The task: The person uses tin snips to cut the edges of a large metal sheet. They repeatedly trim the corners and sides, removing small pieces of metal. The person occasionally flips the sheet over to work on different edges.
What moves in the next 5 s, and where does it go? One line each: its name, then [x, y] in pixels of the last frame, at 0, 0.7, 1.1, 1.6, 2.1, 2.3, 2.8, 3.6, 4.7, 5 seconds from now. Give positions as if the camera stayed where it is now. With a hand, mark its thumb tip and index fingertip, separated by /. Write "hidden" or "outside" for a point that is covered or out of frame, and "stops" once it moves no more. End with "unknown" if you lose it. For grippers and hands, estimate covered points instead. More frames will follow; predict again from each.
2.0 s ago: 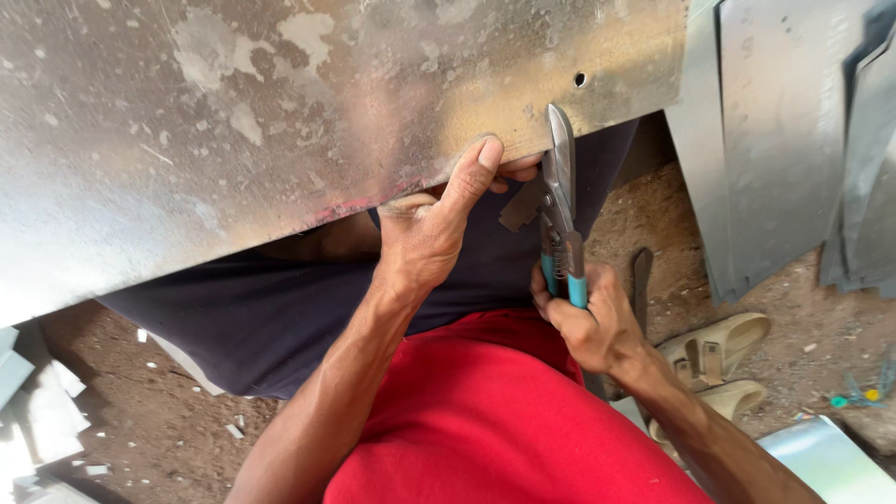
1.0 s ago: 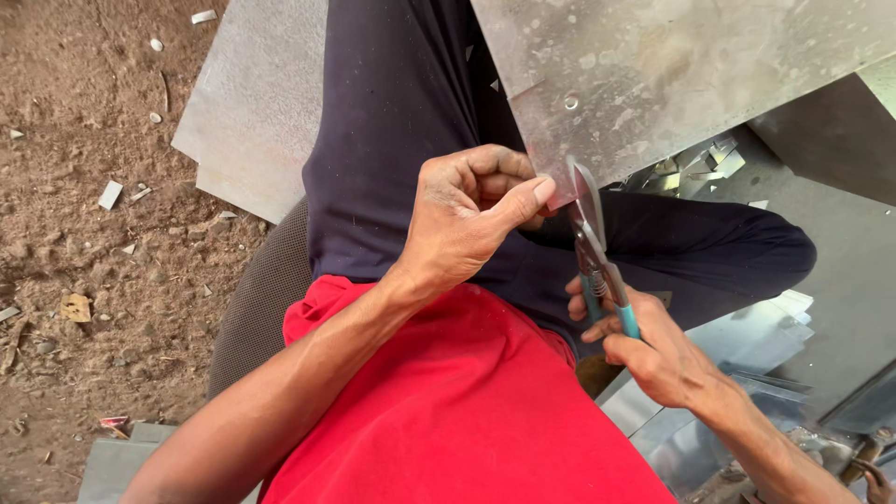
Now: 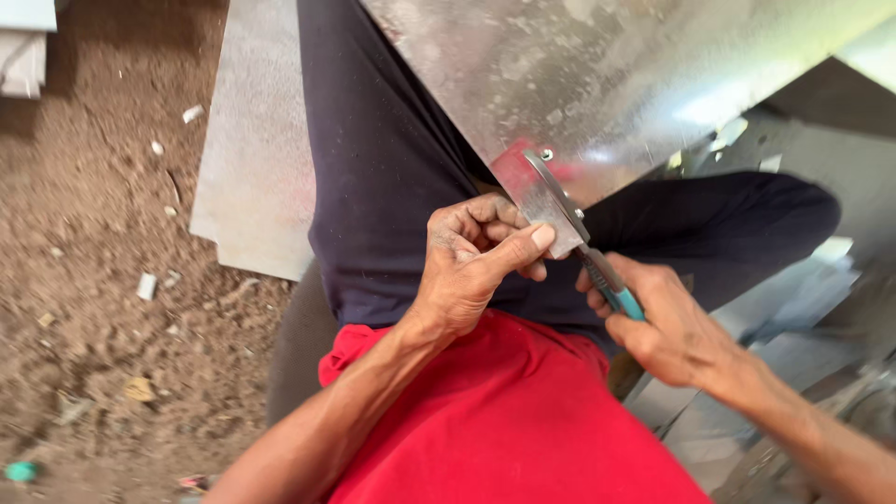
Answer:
tin snips with teal handles: [584, 245] [616, 284] [569, 268] [429, 201] [487, 147] [609, 209] [684, 289] [690, 283] [578, 194] [572, 171]
large mottled metal sheet: [602, 77] [625, 79] [515, 40] [337, 45] [400, 22] [487, 37] [691, 107] [629, 101] [461, 77] [450, 88]
left hand: [536, 231]/[530, 232] [487, 185]/[480, 168] [521, 183]/[519, 193] [275, 196]/[290, 149] [236, 97]/[280, 128] [432, 127]/[444, 136] [751, 224]/[743, 221] [707, 233]/[706, 223] [452, 163]/[459, 144] [444, 159]/[457, 145]
right hand: [608, 318]/[595, 298] [631, 349]/[625, 340] [606, 316]/[592, 310] [540, 247]/[502, 216] [603, 178]/[595, 173] [650, 288]/[612, 267] [625, 352]/[618, 288] [614, 317]/[607, 301] [648, 261]/[608, 225] [646, 236]/[624, 214]

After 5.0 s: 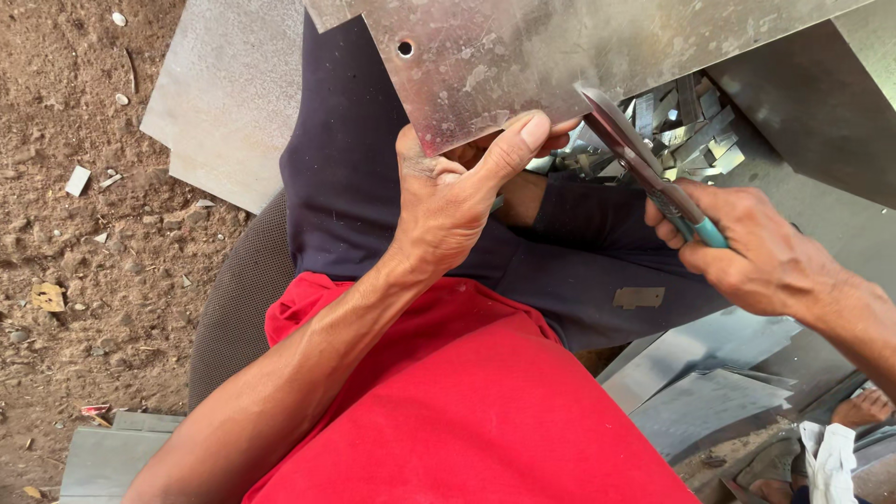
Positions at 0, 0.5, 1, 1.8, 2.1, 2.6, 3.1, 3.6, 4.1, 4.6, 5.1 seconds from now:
tin snips with teal handles: [651, 175] [568, 222] [612, 197] [549, 215] [600, 188] [526, 206] [526, 297] [488, 277] stops
large mottled metal sheet: [560, 56] [550, 62] [546, 67] [538, 75] [570, 76] [581, 71] outside outside outside hidden hidden
left hand: [533, 134]/[545, 121] [551, 138]/[551, 124] [530, 131]/[531, 119] [540, 141]/[536, 132] [531, 143]/[530, 136] [496, 152]/[497, 135] [520, 25]/[507, 38] outside outside outside [768, 46]/outside
right hand: [682, 255]/[662, 229] [556, 319]/[537, 274] [641, 271]/[617, 242] [544, 318]/[525, 284] [613, 258]/[602, 236] [557, 287]/[539, 270] [554, 348]/[594, 315] [792, 208]/[784, 200] outside outside [714, 217]/[724, 194]

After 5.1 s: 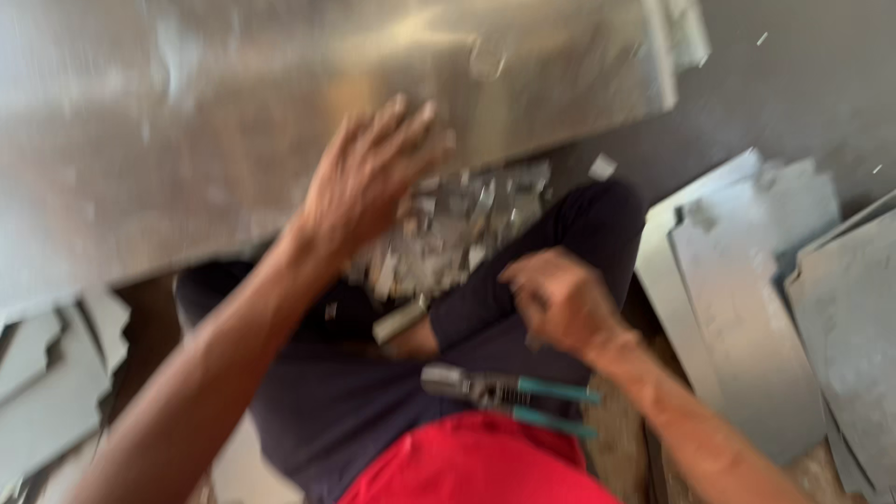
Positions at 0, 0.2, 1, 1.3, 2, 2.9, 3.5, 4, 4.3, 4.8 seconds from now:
tin snips with teal handles: [497, 392] [497, 392] [497, 392] [497, 392] [497, 392] [552, 403] [580, 351] [556, 357] [586, 351] [579, 368]
large shiny metal sheet with ring mark: [308, 112] [342, 174] [458, 220] [458, 211] [467, 222] [432, 261] [365, 327] [362, 339] [382, 337] [437, 272]
small dark metal marking gauge: hidden [568, 353] [660, 267] [616, 282] [654, 276] [628, 297] stops
left hand: [422, 210]/[452, 135] [438, 183]/[470, 148] [515, 272]/[596, 236] [503, 336]/[595, 231] [522, 280]/[597, 238] [555, 280]/[563, 266] [398, 427]/[400, 408] [384, 432]/[399, 415] [374, 415]/[378, 385] [553, 296]/[553, 284]
right hand: [524, 286]/[513, 269] [576, 342]/[560, 317] [672, 287]/[681, 275] [625, 258]/[630, 262] [668, 289]/[680, 280] [612, 441]/[604, 401] [615, 446]/[568, 400] [574, 441]/[547, 415] [628, 419]/[604, 404] [582, 451]/[551, 399]

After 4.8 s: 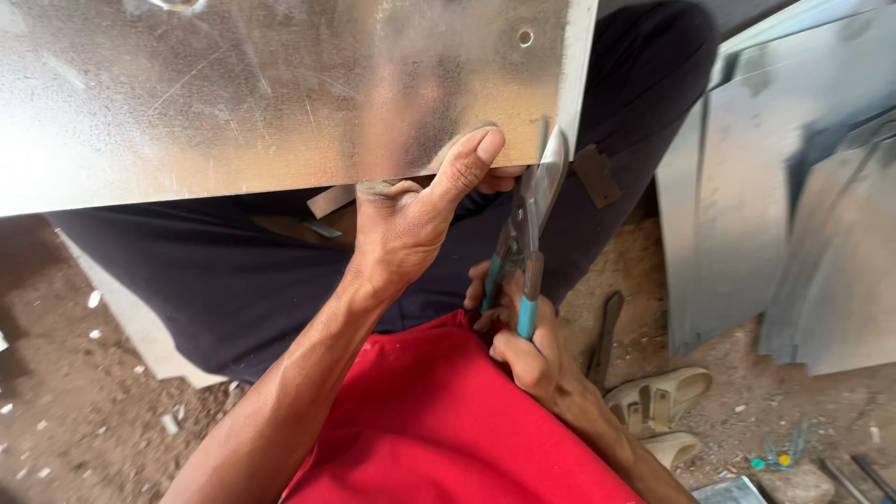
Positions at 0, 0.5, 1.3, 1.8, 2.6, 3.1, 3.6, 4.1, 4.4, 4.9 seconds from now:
tin snips with teal handles: [526, 238] [531, 218] [532, 214] [525, 175] [643, 194] [541, 132] [543, 138] [528, 214] [448, 186] [429, 194]
large shiny metal sheet with ring mark: [294, 91] [320, 79] [315, 71] [282, 70] outside outside outside [224, 46] [160, 70] [175, 63]
left hand: [488, 147]/[494, 127] [493, 134]/[500, 117] [497, 147]/[497, 128] [472, 164]/[483, 150] [400, 119]/[417, 120] [552, 25]/[557, 11] [534, 43]/[531, 35] [322, 220]/[293, 203] [266, 216]/[224, 144] [280, 218]/[258, 159]
right hand: [507, 348]/[480, 283] [511, 330]/[483, 256] [498, 297]/[482, 273] [490, 268]/[483, 254] [576, 288]/[568, 251] [486, 232]/[468, 197] [482, 244]/[465, 220] [629, 287]/[566, 233] [563, 243]/[509, 187] [518, 228]/[526, 213]

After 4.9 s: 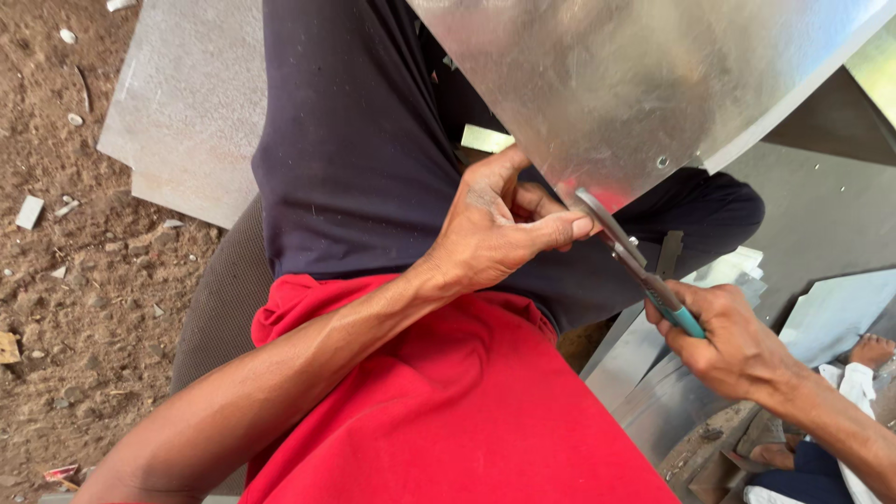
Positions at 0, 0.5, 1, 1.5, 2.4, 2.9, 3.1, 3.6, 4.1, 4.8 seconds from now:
tin snips with teal handles: [637, 269] [623, 286] [644, 300] [670, 303] [645, 253] [664, 257] [655, 235] [668, 272] [657, 298] [502, 199]
large shiny metal sheet with ring mark: [630, 77] [609, 93] [616, 71] [647, 90] [618, 78] [591, 51] [595, 52] [556, 39] [514, 29] [318, 49]
left hand: [582, 221]/[580, 164] [550, 227]/[528, 204] [668, 234]/[670, 225] [676, 236]/[673, 216] [655, 153]/[652, 148] [689, 166]/[680, 156] [707, 181]/[696, 168] [708, 186]/[687, 182] outside [383, 114]/[402, 105]
right hand: [658, 328]/[660, 319] [652, 356]/[636, 323] [577, 358]/[569, 319] [599, 349]/[591, 329] [631, 332]/[614, 298] [596, 321]/[584, 272] [565, 294]/[563, 271] [623, 336]/[619, 327] [594, 339]/[590, 324] [534, 288]/[507, 249]

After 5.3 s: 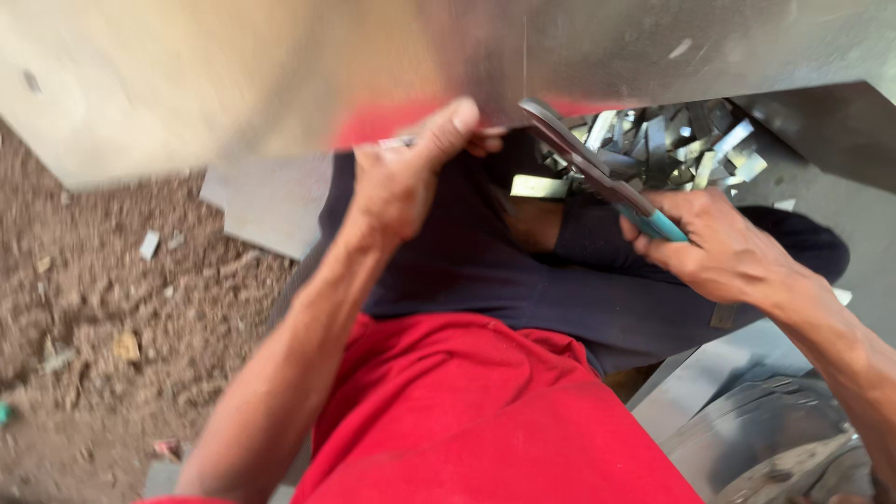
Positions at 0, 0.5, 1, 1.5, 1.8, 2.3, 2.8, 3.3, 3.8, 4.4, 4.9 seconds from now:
tin snips with teal handles: [602, 175] [588, 201] [607, 224] [652, 308] [652, 308] [652, 308] [652, 308] [652, 308] [619, 309] [705, 328] [716, 295]
large shiny metal sheet with ring mark: [392, 63] [346, 116] [293, 94] [339, 33] [336, 5] [638, 57] [639, 42] [631, 50] [670, 42] [762, 106] [762, 119]
small dark metal marking gauge: [724, 315] [724, 315] [724, 315] [720, 256] [731, 252] [780, 179] [707, 289] [795, 153] [677, 250] hidden hidden
left hand: [472, 109]/[488, 100] [567, 151]/[573, 126] [579, 97]/[574, 89] [317, 171]/[242, 122] [223, 174]/[208, 186] [660, 202]/[643, 223] [680, 192]/[661, 201] [665, 197]/[648, 215] [635, 126]/[610, 136] [804, 227]/[782, 231] [794, 230]/[777, 234]
right hand: [645, 256]/[628, 238] [543, 299]/[536, 282] [629, 282]/[639, 271] [717, 269]/[753, 251] [733, 261]/[746, 258] [801, 211]/[825, 198] [812, 275]/[801, 259] [863, 181]/[864, 171] [642, 381]/[671, 338] [697, 400]/[668, 350] [705, 357]/[682, 340]

